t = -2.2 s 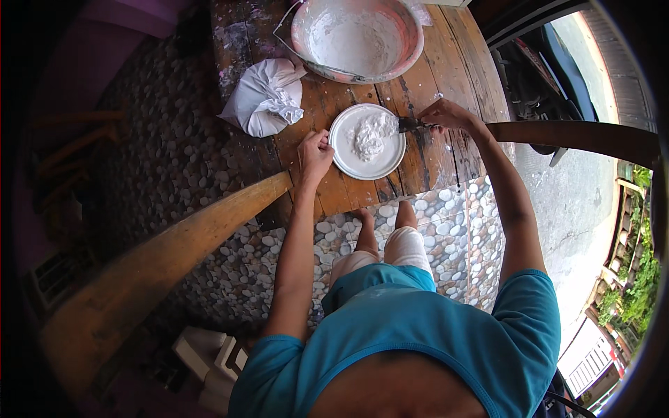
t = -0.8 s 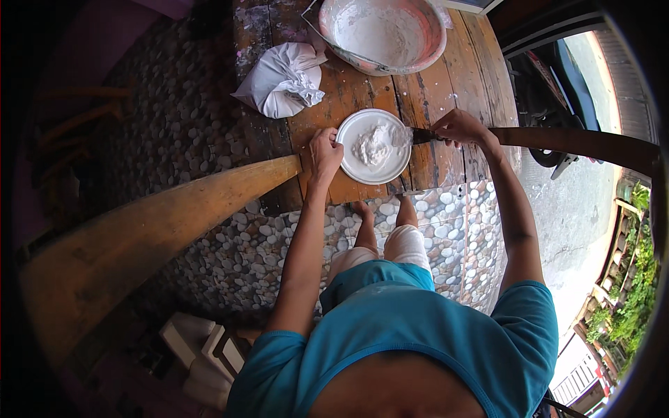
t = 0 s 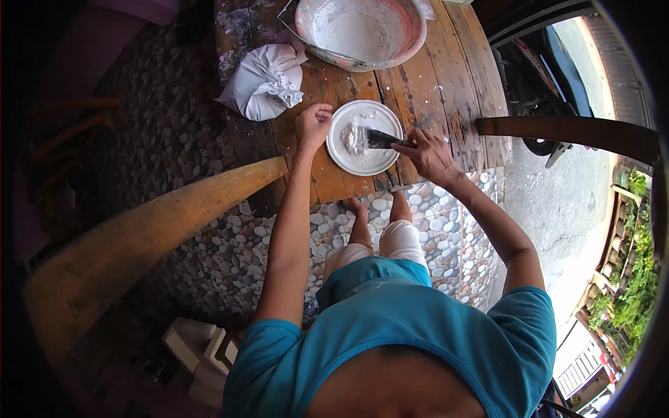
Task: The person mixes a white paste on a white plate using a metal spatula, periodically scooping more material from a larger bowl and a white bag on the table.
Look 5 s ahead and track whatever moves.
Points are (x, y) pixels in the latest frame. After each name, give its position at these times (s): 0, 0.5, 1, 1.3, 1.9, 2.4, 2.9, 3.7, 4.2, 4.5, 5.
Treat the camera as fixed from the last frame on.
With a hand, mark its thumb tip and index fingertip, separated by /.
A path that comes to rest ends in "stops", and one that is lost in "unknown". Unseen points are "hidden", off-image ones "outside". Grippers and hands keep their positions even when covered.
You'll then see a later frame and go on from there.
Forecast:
metal spatula with dark handle: (387, 141) (378, 140) (386, 137) (390, 151) (381, 136) (390, 150) (379, 136) (368, 140) (388, 149) (380, 158) (386, 149)
left hand: (329, 117)/(330, 107) (338, 159)/(327, 148) stops
right hand: (411, 151)/(395, 145) (401, 154)/(384, 146) (405, 155)/(394, 147) (410, 165)/(399, 157) (398, 154)/(388, 144) (407, 163)/(401, 153) (398, 159)/(384, 145) (386, 157)/(375, 147) (405, 166)/(396, 156) (395, 177)/(388, 166) (401, 170)/(390, 157)

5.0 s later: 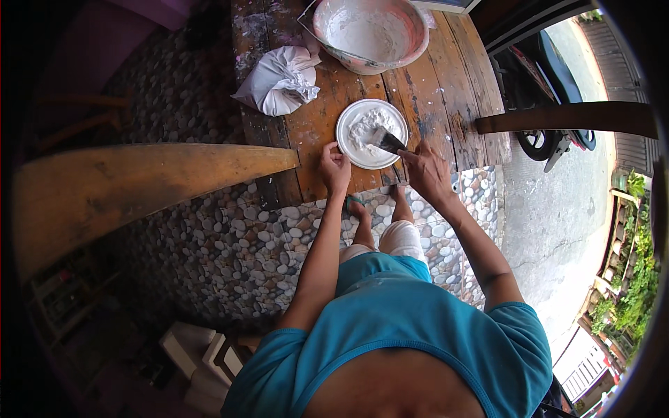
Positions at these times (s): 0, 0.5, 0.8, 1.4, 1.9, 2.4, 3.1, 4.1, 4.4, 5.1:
metal spatula with dark handle: (394, 145) (379, 143) (380, 138) (406, 145) (397, 132) (401, 152) (381, 143) (385, 143) (387, 139) (385, 135)
right hand: (408, 165)/(398, 153) (399, 159)/(389, 150) (396, 153)/(388, 145) (423, 160)/(416, 152) (414, 143)/(404, 136) (414, 164)/(409, 156) (399, 158)/(393, 149) (400, 159)/(394, 151) (403, 155)/(396, 148) (398, 148)/(391, 140)

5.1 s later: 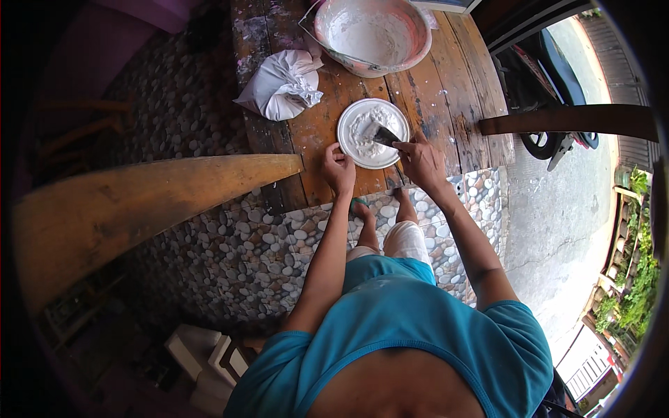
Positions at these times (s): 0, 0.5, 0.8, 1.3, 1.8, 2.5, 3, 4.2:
metal spatula with dark handle: (389, 139) (379, 133) (416, 152) (406, 129) (397, 136) (397, 136) (400, 146) (407, 122)
left hand: (347, 155)/(339, 145) (349, 154)/(340, 143) (348, 155)/(340, 143) (339, 147)/(334, 135) (339, 146)/(333, 136) (342, 149)/(335, 139) (342, 147)/(338, 138) (336, 140)/(335, 126)
right hand: (402, 152)/(395, 144) (394, 147)/(385, 141) (431, 165)/(424, 157) (426, 142)/(416, 133) (422, 150)/(410, 138) (417, 153)/(409, 141) (417, 158)/(410, 150) (428, 129)/(419, 115)

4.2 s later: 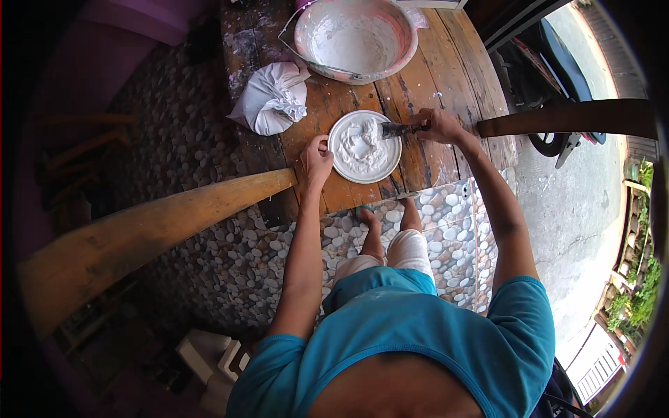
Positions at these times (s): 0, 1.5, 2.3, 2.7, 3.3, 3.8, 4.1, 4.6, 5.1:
metal spatula with dark handle: (399, 129) (391, 145) (399, 150) (411, 150) (396, 126) (391, 150) (404, 144) (405, 131) (385, 125)
left hand: (329, 151)/(327, 137) (353, 179)/(346, 173) (349, 175)/(343, 172) (347, 175)/(336, 165) (334, 165)/(325, 151) (331, 165)/(324, 157) (343, 177)/(337, 170) (333, 160)/(329, 149) (331, 141)/(334, 128)
right hand: (421, 134)/(411, 120) (422, 162)/(407, 151) (427, 163)/(413, 153) (431, 164)/(426, 151) (414, 129)/(405, 119) (414, 153)/(401, 151) (429, 150)/(420, 140) (423, 129)/(413, 122) (404, 123)/(391, 119)

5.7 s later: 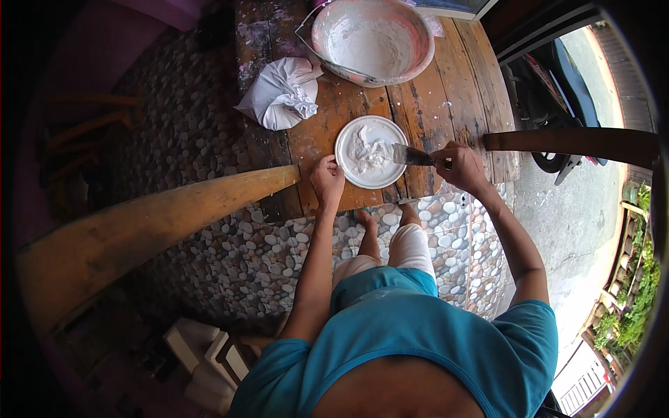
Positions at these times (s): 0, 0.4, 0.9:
metal spatula with dark handle: (416, 157) (413, 145) (399, 152)
left hand: (342, 165)/(335, 156) (338, 155)/(336, 144) (336, 135)/(336, 125)
right hand: (439, 163)/(432, 155) (430, 151)/(425, 145) (423, 157)/(413, 151)

